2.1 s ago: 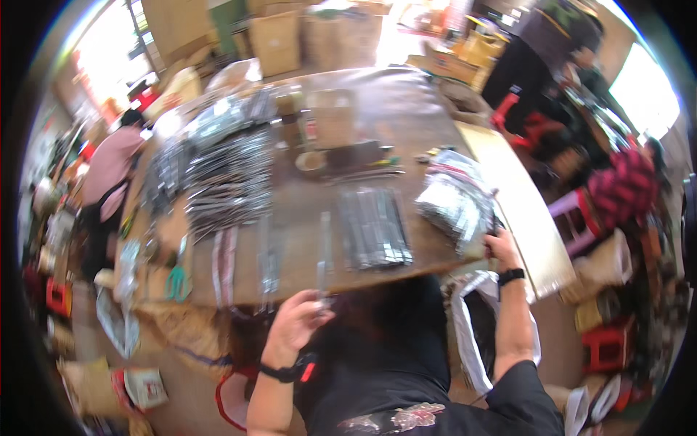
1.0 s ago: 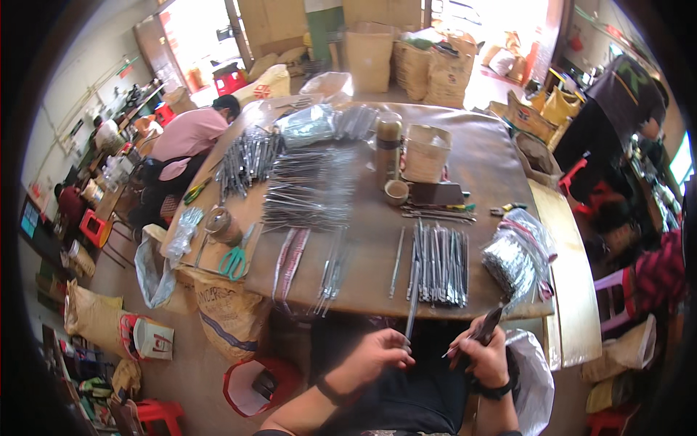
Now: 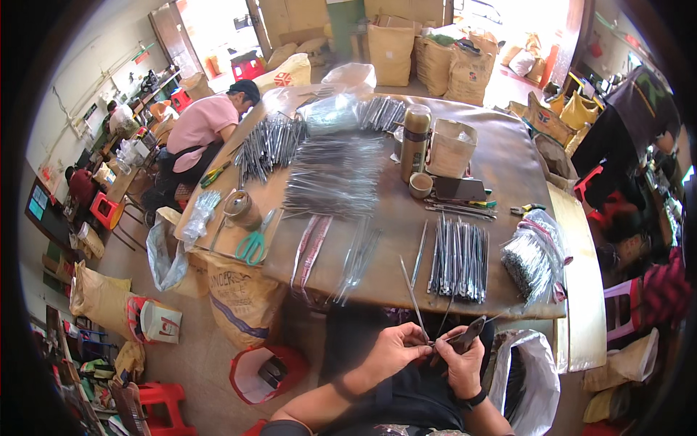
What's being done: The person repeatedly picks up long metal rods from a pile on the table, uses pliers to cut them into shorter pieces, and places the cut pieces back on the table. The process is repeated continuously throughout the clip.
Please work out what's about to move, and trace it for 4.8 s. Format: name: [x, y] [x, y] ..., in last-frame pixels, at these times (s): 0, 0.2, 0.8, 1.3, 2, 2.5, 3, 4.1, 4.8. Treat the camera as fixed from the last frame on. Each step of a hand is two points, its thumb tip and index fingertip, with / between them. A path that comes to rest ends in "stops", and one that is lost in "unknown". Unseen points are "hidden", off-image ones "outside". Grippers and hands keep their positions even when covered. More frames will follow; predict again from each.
pliers with brown handles: [466, 338] [459, 336] [488, 330] [470, 334] [457, 334] [465, 346] [439, 351] [482, 336] [555, 325]
long metal rod: [414, 299] [423, 305] [395, 307] [420, 316] [429, 352] [434, 376] [439, 373] [371, 253] hidden
thin metal wire: [466, 331] [463, 325] [449, 335] [446, 330] [445, 325] [444, 322] [445, 323] hidden hidden
long metal rod: [418, 255] [418, 255] [418, 255] [418, 255] [418, 255] [418, 255] [418, 255] [418, 255] [402, 257]
left hand: [428, 350]/[428, 342] [428, 345]/[426, 340] [409, 355]/[410, 344] [422, 366]/[426, 353] [424, 346]/[418, 345] [416, 338]/[418, 330] [419, 340]/[422, 334] [376, 282]/[369, 270] [390, 281]/[393, 277]
right hand: [440, 341]/[445, 337] [435, 340]/[441, 335] [471, 323]/[472, 320] [453, 333]/[452, 327] [435, 340]/[440, 334] [457, 364]/[451, 343] [446, 361]/[442, 349] [470, 352]/[467, 336] [553, 328]/[553, 319]

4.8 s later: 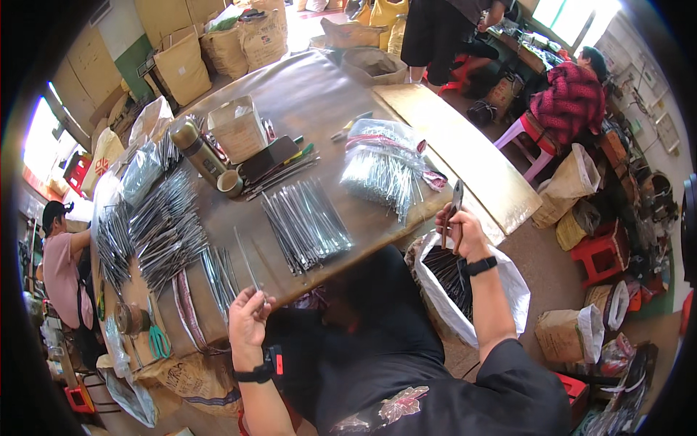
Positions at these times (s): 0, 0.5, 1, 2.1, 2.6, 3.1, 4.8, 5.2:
pliers with brown handles: [453, 213] [423, 186] [440, 210] [357, 280] [348, 273] [338, 279] [339, 312] [340, 305]
long metal rod: [248, 265] [267, 263] [263, 264] [264, 291] [281, 310] [294, 284] [343, 345] [321, 324]
thin metal wire: hidden hidden [422, 198] [348, 280] [325, 297] [326, 287] [319, 285] [315, 288]
left hand: [258, 291]/[258, 286] [278, 298]/[277, 289] [276, 303]/[276, 292] [320, 329]/[310, 324] [316, 335]/[310, 322] [314, 328]/[320, 321] [311, 320]/[309, 311] [317, 330]/[299, 310]
right hand: [453, 216]/[447, 208] [428, 198]/[427, 190] [428, 204]/[429, 208] [332, 299]/[334, 293] [328, 287]/[326, 277] [322, 296]/[323, 290] [353, 320]/[337, 308] [354, 313]/[347, 307]

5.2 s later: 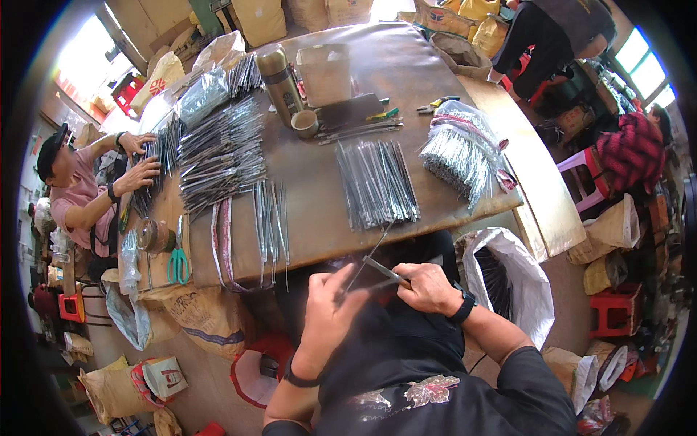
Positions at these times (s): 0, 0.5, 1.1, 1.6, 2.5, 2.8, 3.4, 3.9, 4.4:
pliers with brown handles: [390, 274] [405, 257] [449, 260] [504, 214] [506, 194] [503, 212] [471, 227] [427, 251] [416, 246]
long metal rod: [376, 287] [271, 212] hidden hidden hidden hidden hidden hidden hidden
long metal rod: hidden hidden hidden [325, 195] [338, 208] [333, 220] [358, 241] [361, 242] [387, 261]
thin metal wire: hidden hidden hidden hidden [490, 184] [487, 194] [470, 205] [422, 246] hidden
left hand: [366, 292]/[352, 268] [275, 250]/[268, 243] [347, 224]/[339, 218] [322, 220]/[322, 214] [327, 251]/[332, 237] [323, 260]/[329, 248] [355, 278]/[355, 261] [374, 295]/[367, 276] [387, 305]/[383, 290]
right hand: [402, 286]/[397, 278] [408, 280]/[399, 269] [445, 281]/[432, 266] [502, 217]/[498, 210] [492, 192]/[496, 189] [490, 206]/[491, 206] [457, 233]/[457, 226] [399, 265]/[403, 257] [395, 262]/[395, 253]

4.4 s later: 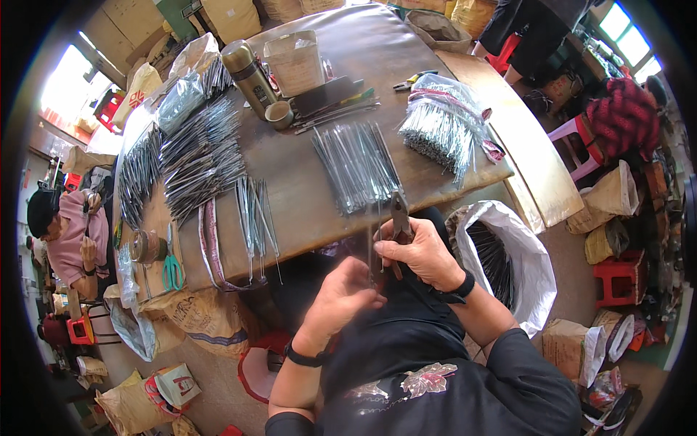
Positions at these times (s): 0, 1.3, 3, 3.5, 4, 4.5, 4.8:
pliers with brown handles: [400, 227] [430, 226] [392, 264] [388, 262] [398, 239] [434, 226] [439, 226]
long metal rod: [371, 245] [347, 248] [404, 288] [404, 270] [258, 216] hidden hidden
thin metal wire: hidden [389, 244] [384, 232] [376, 229] hidden hidden hidden
left hand: [376, 290]/[370, 275] [371, 285]/[367, 271] [360, 265]/[361, 257] [359, 268]/[350, 253] [271, 251]/[265, 244] [310, 223]/[301, 217] [334, 200]/[323, 199]
right hand: [379, 245]/[379, 236] [404, 231]/[405, 216] [403, 282]/[386, 252] [401, 274]/[395, 264] [402, 262]/[391, 244] [435, 248]/[421, 236] [441, 251]/[429, 241]

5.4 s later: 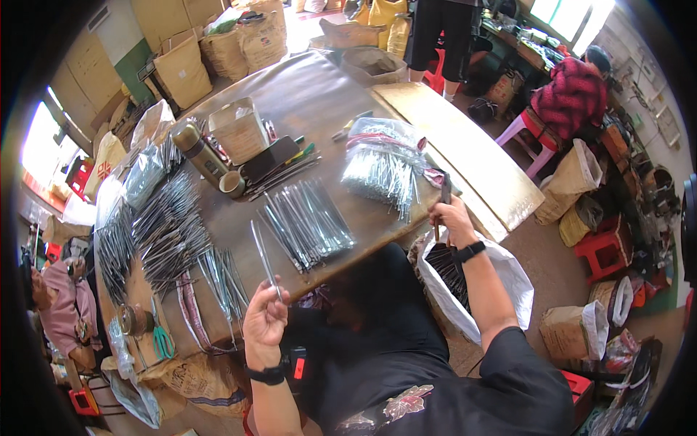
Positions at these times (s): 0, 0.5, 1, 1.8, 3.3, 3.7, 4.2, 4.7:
pliers with brown handles: [443, 203] [433, 191] [427, 222] [356, 276] [358, 274] [369, 286] [357, 300] [350, 281]
long metal rod: [266, 259] [265, 274] [287, 268] [272, 279] hidden [364, 321] [365, 319] [271, 305]
thin metal wire: hidden hidden [420, 193] [361, 260] [344, 282] [339, 277] [341, 274] hidden
left hand: [271, 288]/[274, 278] [273, 307]/[272, 295] [300, 311]/[299, 295] [323, 315]/[314, 309] [334, 309]/[331, 309] [325, 310]/[325, 299] [324, 308]/[325, 297] [282, 309]/[278, 300]
right hand: [435, 208]/[434, 204] [432, 203]/[431, 200] [421, 201]/[415, 204] [334, 293]/[337, 287] [341, 289]/[340, 286] [376, 306]/[354, 296] [370, 309]/[359, 298] [361, 300]/[350, 287]

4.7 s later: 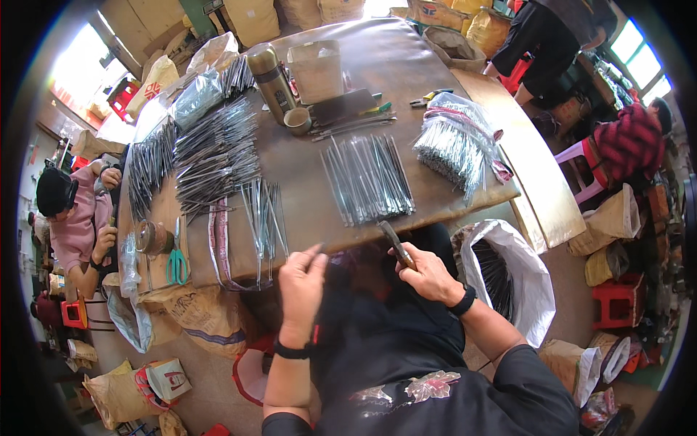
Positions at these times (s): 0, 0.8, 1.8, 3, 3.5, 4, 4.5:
pliers with brown handles: [399, 247] [417, 242] [501, 190] [436, 219] [409, 238] stops
long metal rod: [316, 251] [300, 216] stops
long metal rod: hidden hidden [310, 210] [343, 219] [383, 260] [384, 268] [339, 234]
thin metal wire: hidden hidden hidden [448, 186] [437, 204] [425, 221] [414, 236]
left hand: [322, 258]/[319, 248] [338, 210]/[322, 206] [314, 232]/[311, 229] [351, 276]/[349, 262] [382, 304]/[383, 290] [381, 305]/[382, 292] [374, 291]/[370, 281]
right hand: [404, 269]/[396, 253] [417, 269]/[404, 253] [488, 195]/[490, 194] [417, 238]/[418, 225] [392, 255]/[390, 249] [394, 249]/[393, 245] [394, 254]/[397, 249]

